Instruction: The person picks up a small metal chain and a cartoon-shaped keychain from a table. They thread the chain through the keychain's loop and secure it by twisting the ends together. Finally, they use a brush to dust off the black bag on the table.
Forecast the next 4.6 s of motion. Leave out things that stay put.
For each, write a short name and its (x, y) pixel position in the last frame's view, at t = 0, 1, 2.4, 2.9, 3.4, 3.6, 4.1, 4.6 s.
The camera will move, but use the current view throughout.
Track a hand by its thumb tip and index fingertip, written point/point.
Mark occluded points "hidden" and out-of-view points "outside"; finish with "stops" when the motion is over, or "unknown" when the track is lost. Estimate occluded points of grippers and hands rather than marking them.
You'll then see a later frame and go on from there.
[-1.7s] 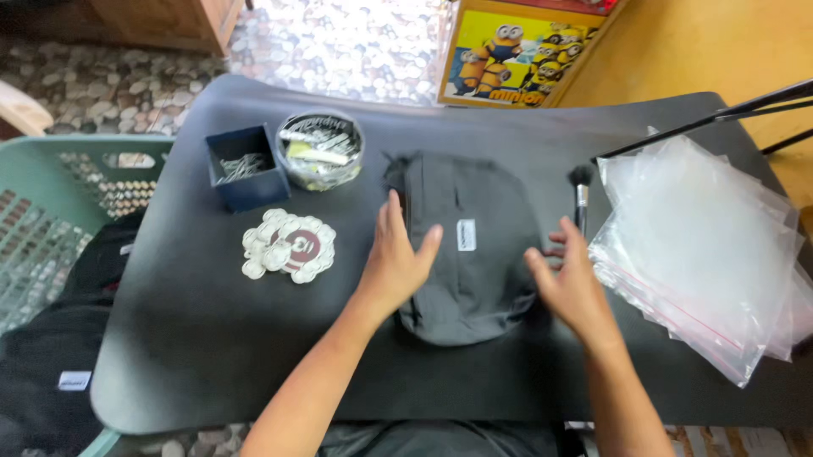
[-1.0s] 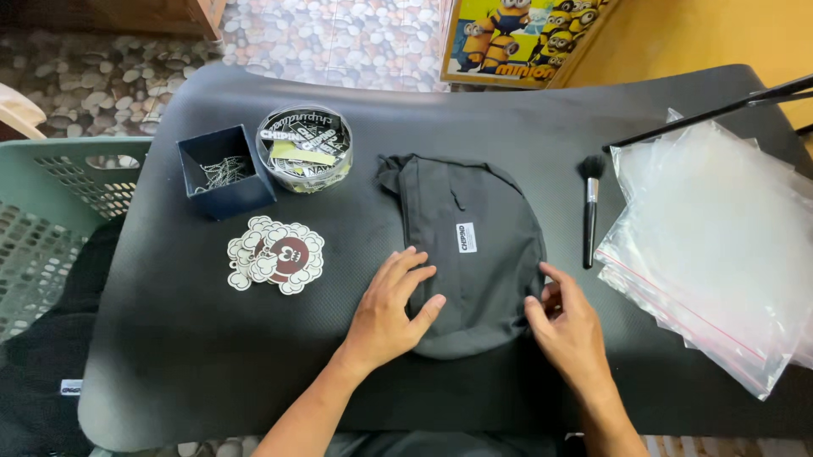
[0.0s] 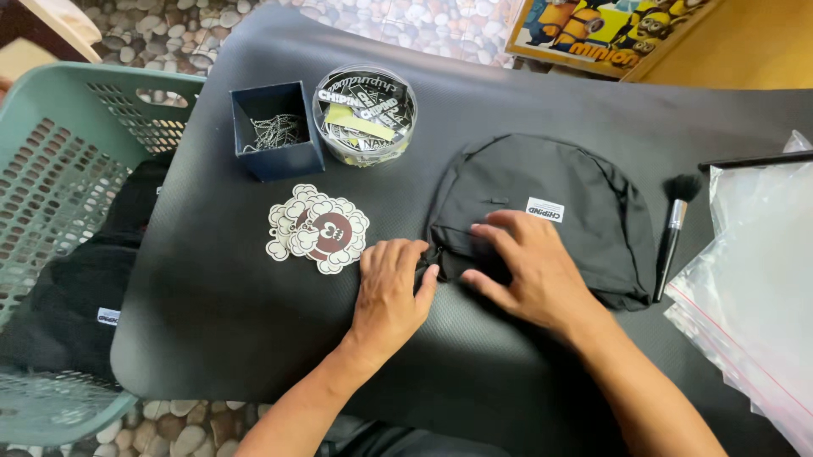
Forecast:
black bag with white label: (544, 218) (546, 219) (564, 211) (532, 226) (555, 220) stops
small metal chain: hidden hidden (223, 103) (445, 111) (463, 182) (463, 184) (468, 182) (475, 178)
cartoon skull-and-bones keychain: (332, 232) (332, 232) (332, 232) (332, 232) (332, 232) (330, 232) (319, 227) (377, 202)
left hand: (437, 267)/(426, 248) (426, 254)/(423, 258) (412, 263)/(410, 266) (419, 262)/(416, 268) (354, 256)/(296, 220) (346, 259)/(299, 225) (314, 236)/(279, 208) (364, 201)/(359, 193)
right hand: (470, 275)/(473, 230) (459, 262)/(459, 237) (260, 72)/(237, 67) (449, 136)/(442, 134) (464, 214)/(455, 202) (462, 215)/(454, 205) (470, 209)/(461, 200) (499, 187)/(492, 178)

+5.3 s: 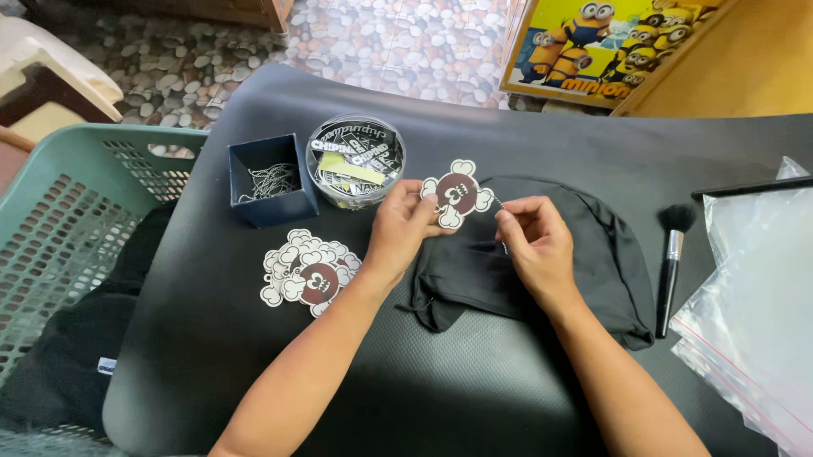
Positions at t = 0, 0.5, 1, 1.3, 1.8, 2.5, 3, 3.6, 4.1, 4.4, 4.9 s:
small metal chain: (500, 207) (482, 219) (474, 228) (471, 229) (472, 230) (468, 233) (464, 227) (465, 229) (464, 231) (465, 227) (466, 238)
cartoon skull-and-bones keychain: (457, 194) (457, 199) (461, 203) (463, 206) (465, 207) (472, 207) (478, 207) (477, 207) (482, 207) (483, 208) (477, 210)
left hand: (431, 196)/(430, 189) (431, 196)/(433, 194) (439, 198)/(439, 198) (446, 203)/(445, 200) (449, 206)/(448, 201) (453, 218)/(447, 201) (457, 220)/(452, 203) (458, 215)/(458, 208) (459, 224)/(465, 213) (464, 229)/(466, 211) (458, 237)/(461, 213)
right hand: (503, 214)/(506, 209) (483, 224)/(484, 216) (475, 233)/(481, 237) (474, 234)/(482, 239) (475, 233)/(480, 239) (471, 235)/(477, 238) (463, 233)/(470, 220) (472, 229)/(476, 228) (472, 230)/(475, 230) (469, 231)/(473, 228) (474, 242)/(472, 230)

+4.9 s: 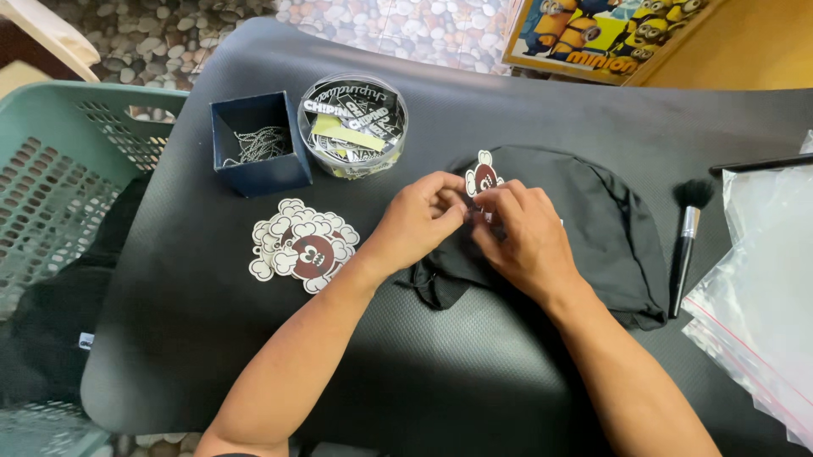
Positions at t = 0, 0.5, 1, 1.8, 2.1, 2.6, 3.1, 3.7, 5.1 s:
black bag with white label: (559, 231) (559, 231) (559, 231) (548, 238) (546, 238) (546, 239) (546, 239) (544, 240) (538, 241)
small metal chain: (471, 211) (453, 252) (439, 265) (432, 267) (432, 264) (427, 264) stops
cartoon skull-and-bones keychain: (484, 180) (466, 214) (459, 226) (458, 227) (458, 226) (457, 227) (458, 224) (455, 225) (449, 224)
left hand: (463, 209)/(467, 185) (438, 258)/(440, 236) (429, 272)/(429, 247) (423, 278)/(421, 278) (417, 270)/(417, 271) (422, 268)/(419, 269) (421, 274)/(420, 270) (418, 268)/(421, 263) (420, 269)/(423, 263)
right hand: (480, 215)/(479, 202) (470, 252)/(476, 243) (448, 275)/(450, 264) (443, 278)/(447, 267) (447, 273)/(447, 262) (433, 283)/(435, 262) (430, 269)/(438, 257) (437, 260)/(437, 255) (437, 259)/(438, 259)

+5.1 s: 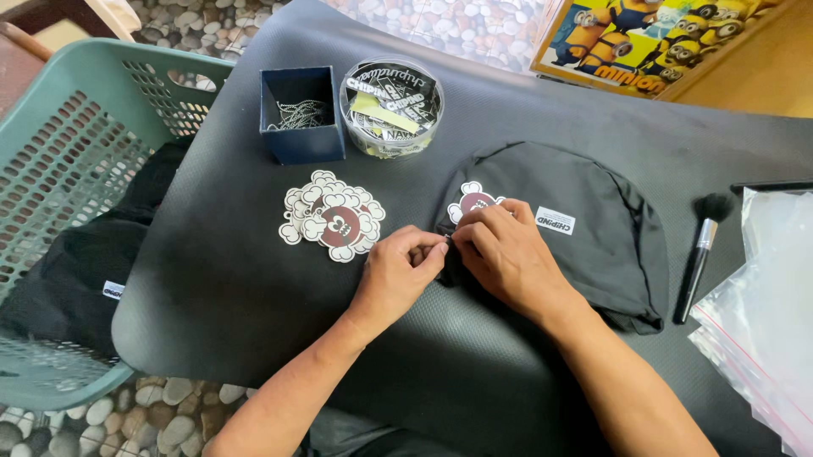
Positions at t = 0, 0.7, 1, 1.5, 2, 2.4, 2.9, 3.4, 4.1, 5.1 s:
small metal chain: (448, 239) (449, 236) (449, 232) (452, 239) (455, 240) (467, 214) (499, 194) (502, 193) stops
cartoon skull-and-bones keychain: (476, 206) (476, 207) (475, 208) (475, 210) (474, 214) (478, 220) (501, 216) (499, 219) (494, 223) (489, 226)
left hand: (442, 246)/(445, 242) (440, 245)/(443, 241) (449, 236)/(441, 242) (446, 241)/(438, 244) (441, 242)/(436, 245) (468, 210)/(462, 212) (498, 181)/(489, 184) (493, 183)/(487, 165) stops
right hand: (461, 238)/(462, 238) (457, 242)/(455, 228) (455, 248)/(453, 232) (455, 256)/(456, 231) (490, 226)/(492, 219) (494, 220)/(489, 212) (515, 199)/(508, 191) (517, 193)/(514, 182) stops

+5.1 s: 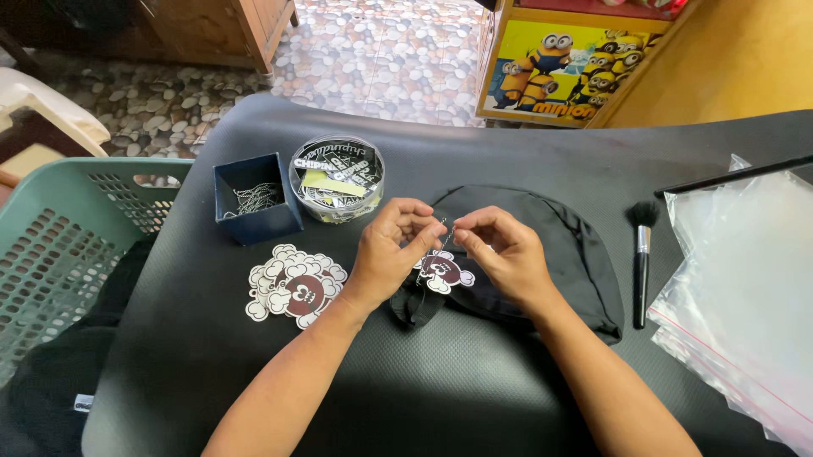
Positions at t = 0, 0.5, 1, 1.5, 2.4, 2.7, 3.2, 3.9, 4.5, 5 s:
cartoon skull-and-bones keychain: (441, 270) (441, 272) (443, 273) (443, 274) (444, 273) (444, 273) (448, 265) (447, 253) (443, 245) (441, 243)
left hand: (438, 229)/(429, 212) (441, 230)/(433, 215) (444, 235)/(436, 220) (444, 238)/(440, 220) (444, 243)/(446, 237) (445, 245)/(447, 239) (442, 247)/(442, 241) (446, 247)/(441, 240) (440, 241)/(438, 238) (443, 239)/(437, 231)

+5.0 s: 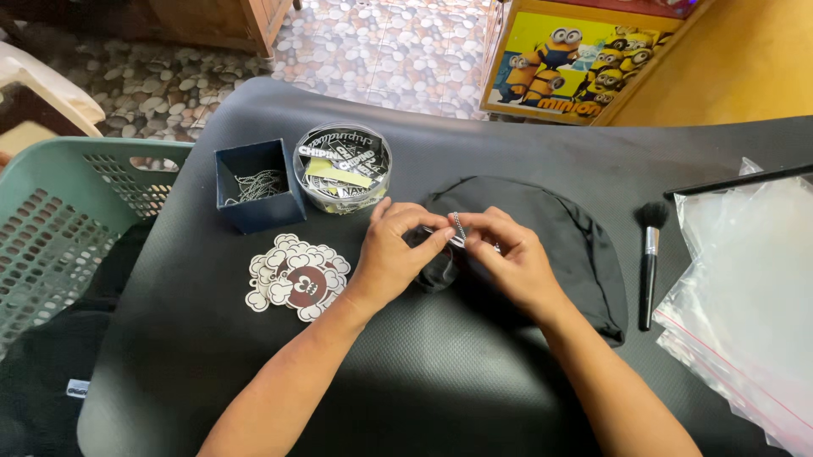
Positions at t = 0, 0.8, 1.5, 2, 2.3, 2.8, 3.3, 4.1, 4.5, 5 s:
right hand: (469, 243)/(457, 219) (464, 242)/(449, 225) (464, 242)/(446, 227) (458, 246)/(447, 229) (459, 245)/(449, 229) (467, 243)/(466, 216) (469, 232)/(468, 217) (455, 234)/(450, 227) stops

